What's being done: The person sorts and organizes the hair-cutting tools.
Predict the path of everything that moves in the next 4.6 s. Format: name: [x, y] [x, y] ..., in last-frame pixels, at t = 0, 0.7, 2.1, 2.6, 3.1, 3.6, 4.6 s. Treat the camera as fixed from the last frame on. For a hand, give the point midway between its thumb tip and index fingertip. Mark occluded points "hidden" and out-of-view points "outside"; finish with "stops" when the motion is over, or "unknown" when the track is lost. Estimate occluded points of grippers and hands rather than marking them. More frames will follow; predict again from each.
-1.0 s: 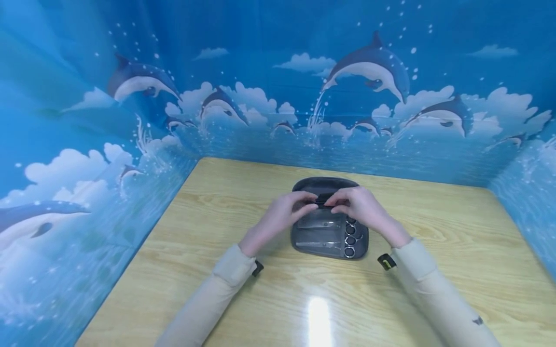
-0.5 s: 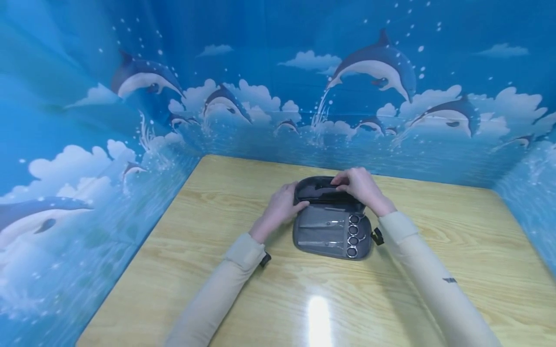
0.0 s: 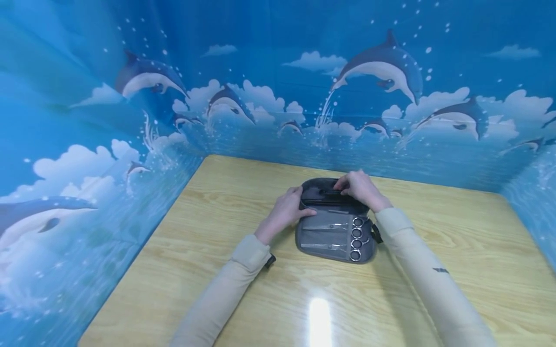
gray zippered tool case: [335, 221] [335, 221] [336, 220] [336, 222] [333, 226] [326, 235] [325, 231]
black hair clip: [331, 192] [329, 194] [345, 207] stops
left hand: [309, 198] [308, 199] [304, 227] [303, 230] [301, 234] [292, 235] [291, 228]
right hand: [337, 190] [335, 192] [374, 225] [372, 228] [376, 236] [362, 260] [356, 258]

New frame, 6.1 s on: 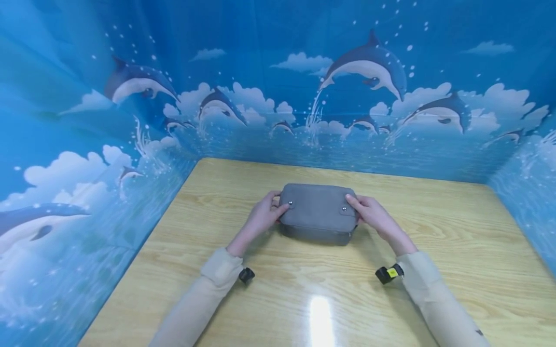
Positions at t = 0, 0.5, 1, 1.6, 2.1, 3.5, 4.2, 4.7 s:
left hand: [285, 199] [286, 203] [285, 206] [282, 229] [281, 230] [275, 228] [273, 221] [273, 220]
right hand: [344, 201] [344, 211] [343, 221] [346, 222] [344, 220] [343, 213] stops

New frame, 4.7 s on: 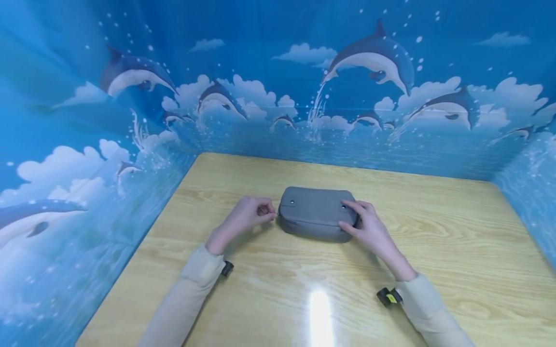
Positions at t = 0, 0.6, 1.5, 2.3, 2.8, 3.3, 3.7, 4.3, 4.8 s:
left hand: [274, 217] [274, 218] [274, 214] [273, 208] [274, 201] [276, 196] [279, 192] [288, 187] [292, 185]
right hand: [342, 212] [291, 220] [285, 221] stops

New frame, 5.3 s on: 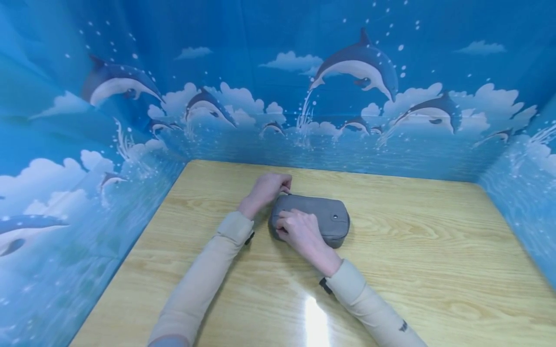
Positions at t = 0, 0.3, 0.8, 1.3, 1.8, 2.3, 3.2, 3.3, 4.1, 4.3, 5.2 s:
left hand: [289, 190] [300, 191] [299, 191] [299, 188] [295, 190] [295, 197] stops
right hand: [277, 229] [278, 230] [277, 229] [301, 189] [300, 190] [304, 194] [309, 195] [310, 195] [330, 197] [333, 198] [347, 205]

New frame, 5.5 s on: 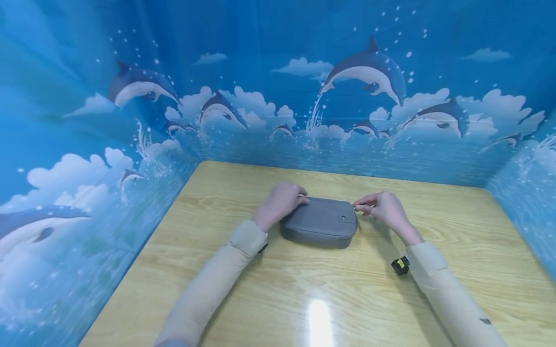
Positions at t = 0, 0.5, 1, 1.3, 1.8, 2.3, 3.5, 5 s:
left hand: [310, 200] [348, 235] stops
right hand: [355, 207] [354, 208] [356, 211] [359, 213] [362, 217] [363, 222] [362, 238] [358, 243]

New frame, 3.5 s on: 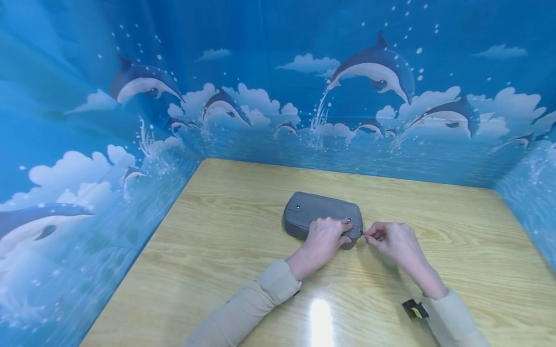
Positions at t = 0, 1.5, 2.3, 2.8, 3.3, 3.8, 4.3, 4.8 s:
left hand: [352, 234] [356, 234] [348, 234] [348, 234] [349, 234] [348, 235] [340, 232] [307, 208]
right hand: [367, 239] [363, 244] [361, 245] [361, 246] [355, 248] [347, 246] [354, 246] [354, 234]

